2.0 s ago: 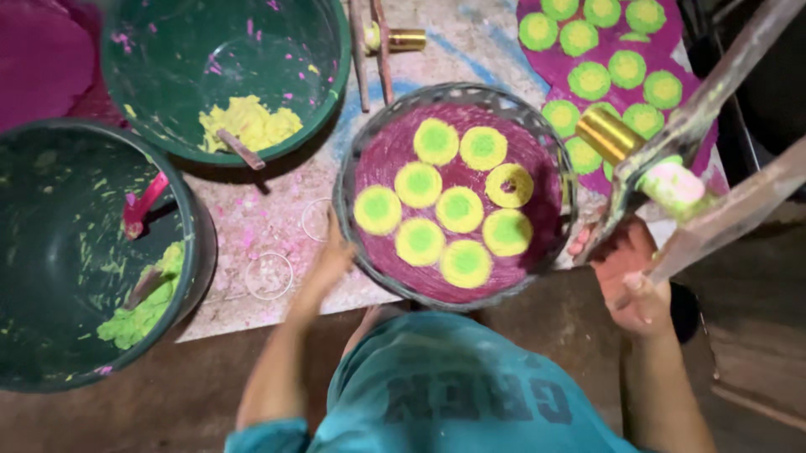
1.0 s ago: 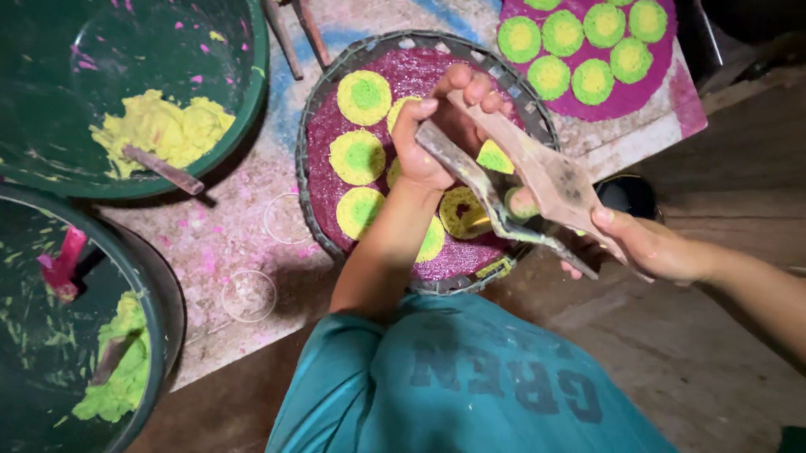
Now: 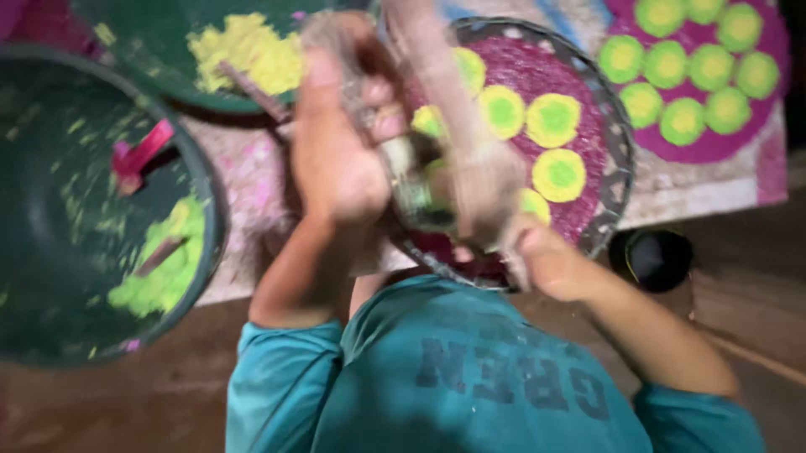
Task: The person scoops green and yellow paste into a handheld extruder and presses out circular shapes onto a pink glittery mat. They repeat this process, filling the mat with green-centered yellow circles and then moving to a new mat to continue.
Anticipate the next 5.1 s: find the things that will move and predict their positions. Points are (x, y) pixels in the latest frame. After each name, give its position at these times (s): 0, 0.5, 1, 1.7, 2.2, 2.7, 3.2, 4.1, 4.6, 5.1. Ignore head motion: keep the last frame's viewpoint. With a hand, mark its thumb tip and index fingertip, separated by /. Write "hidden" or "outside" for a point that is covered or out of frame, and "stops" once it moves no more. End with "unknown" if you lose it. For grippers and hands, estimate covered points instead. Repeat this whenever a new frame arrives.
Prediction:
wooden extruder press with brass barrel: (435, 182) (334, 264) (333, 224) stops
dark pink mat with green-centered yellow circles: (510, 145) (510, 145) (484, 167) (480, 174) (597, 147) (735, 137) (683, 144) stops
round woven bamboo tray: (504, 154) (504, 154) (495, 169) (492, 181) (496, 207) stops
stack of pink glittery mats: outside outside outside outside outside outside outside outside outside (198, 27)
left hand: (293, 52)/(358, 46) (278, 183)/(295, 189) (290, 163)/(259, 145) (398, 106)/(389, 98) (544, 55)/(535, 58) (675, 58)/(666, 46) (500, 154)/(496, 134) outside outside unknown
right hand: (512, 235)/(479, 235) (616, 171)/(605, 149) (595, 194)/(608, 180) (584, 189)/(603, 172) (743, 173)/(739, 170) outside (750, 49)/(758, 25) (192, 269)/(172, 263) (351, 216)/(345, 193) (440, 284)/(432, 270)

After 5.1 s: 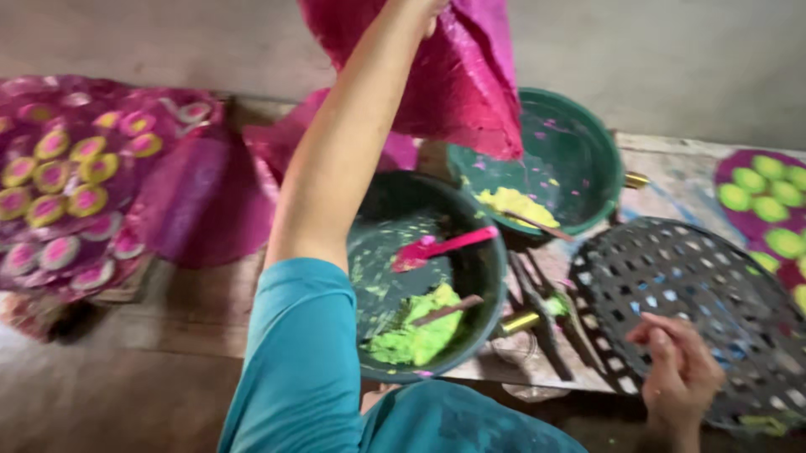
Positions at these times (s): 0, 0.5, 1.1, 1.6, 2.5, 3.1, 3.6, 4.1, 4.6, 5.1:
wooden extruder press with brass barrel: (544, 311) (544, 311) (544, 311) (544, 311) (493, 306) (490, 339) (620, 303) (775, 311) (757, 296) (662, 338)
stack of pink glittery mats: (468, 168) (709, 225) (655, 307) (646, 304) (659, 308) stops
thin white ring mold: hidden (480, 328) (480, 328) (480, 328) (480, 328) hidden hidden (459, 338) (519, 318) (650, 300)
right hand: (660, 332)/(650, 323) outside/(781, 309) (761, 370)/outside (725, 325)/(746, 321) (628, 309)/(638, 287) (566, 387)/(536, 342) (661, 372)/(633, 336) (756, 375)/(749, 348) (744, 366)/(744, 346) (755, 366)/(689, 359)

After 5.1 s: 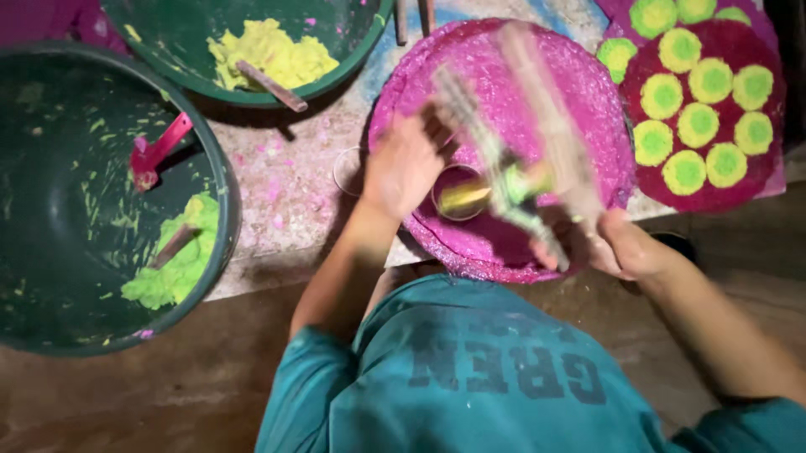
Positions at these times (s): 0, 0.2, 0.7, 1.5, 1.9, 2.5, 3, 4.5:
wooden extruder press with brass barrel: (516, 185) (511, 210) (485, 179) (495, 174) (634, 138) (694, 147) (666, 151) (451, 124)
thin white ring mold: (458, 193) (458, 193) (458, 193) (458, 193) (466, 190) (471, 128) (454, 147) (446, 157)
left hand: (413, 134)/(456, 91) (398, 95)/(472, 73) (367, 100)/(389, 104) (381, 88)/(408, 97) (469, 220)/(454, 141) (454, 156)/(426, 79) (436, 177)/(440, 172) (345, 50)/(361, 66)
right hand: (598, 217)/(539, 211) (587, 206)/(540, 230) (539, 182)/(547, 234) (546, 178)/(553, 216) (714, 165)/(647, 179) (778, 207)/(678, 189) (742, 206)/(659, 185) (484, 130)/(494, 141)

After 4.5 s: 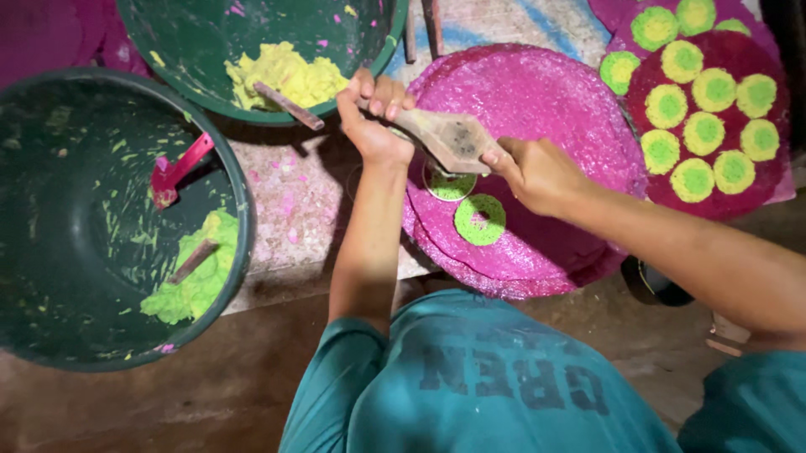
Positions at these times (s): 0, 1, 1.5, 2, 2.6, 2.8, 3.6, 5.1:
wooden extruder press with brass barrel: (453, 145) (637, 140) (544, 222) (386, 401) outside outside outside outside
thin white ring mold: (450, 176) (438, 156) (438, 97) stops
wooden spatula for green paste: (193, 262) (193, 262) (193, 262) (193, 262) (193, 262) (193, 262) (118, 229) (13, 248)
left hand: (351, 81)/(366, 95) (450, 195)/(430, 115) (520, 267)/(527, 232) outside/(383, 427) outside outside outside outside
right hand: (486, 150)/(495, 159) (672, 187)/(610, 192) (606, 218)/(594, 200) (446, 272)/(430, 242) outside outside (19, 273)/(36, 262) outside

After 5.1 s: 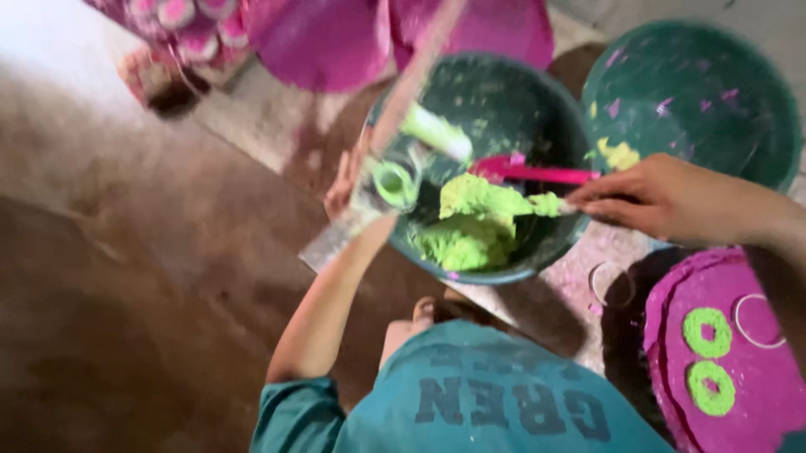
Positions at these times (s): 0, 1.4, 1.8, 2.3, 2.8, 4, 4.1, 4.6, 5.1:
wooden extruder press with brass barrel: (393, 180) (472, 208) (429, 199) (452, 207) (458, 204) (388, 103) (365, 100) (668, 323) outside
wooden spatula for green paste: (529, 204) (499, 207) (522, 198) (488, 219) (480, 206) (443, 160) (462, 164) (448, 205) (448, 205)
left hand: (409, 174)/(387, 134) (475, 221)/(471, 160) (451, 209)/(439, 162) (468, 229)/(460, 178) (455, 213)/(458, 159) (414, 131)/(398, 88) (410, 126)/(401, 100) (620, 348)/(639, 316) outside
right hand: (575, 214)/(551, 206) (578, 246)/(568, 229) (618, 249)/(599, 229) (563, 257)/(549, 230) (540, 239)/(541, 225) (508, 199)/(498, 178) (509, 214)/(493, 191) outside outside

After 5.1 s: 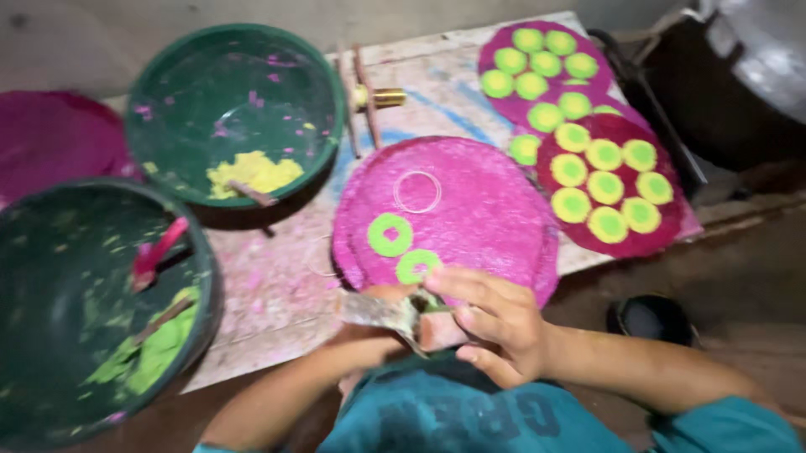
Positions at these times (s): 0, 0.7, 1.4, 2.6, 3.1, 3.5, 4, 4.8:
wooden extruder press with brass barrel: (426, 321) (496, 249) (485, 219) (476, 219) (419, 242) (416, 224) (399, 227) (428, 234)
round woven bamboo tray: hidden (431, 244) (450, 234) (441, 214) stops
stack of pink glittery mats: (447, 233) (432, 241) (451, 233) (445, 214) stops
thin white ring mold: (417, 191) (417, 191) (417, 191) (395, 241) (380, 232) stops
left hand: (439, 337)/(438, 302) (333, 202)/(331, 189) (357, 231)/(335, 214) (392, 274)/(397, 255) (331, 187)/(364, 156) (336, 175)/(348, 162) (325, 179)/(334, 175) (360, 182)/(386, 175)
right hand: (460, 357)/(462, 303) (525, 339)/(518, 288) (496, 297)/(486, 245) (486, 292)/(474, 252) (493, 258)/(475, 284) (474, 221)/(474, 264) (442, 222)/(450, 268) (482, 235)/(488, 275)

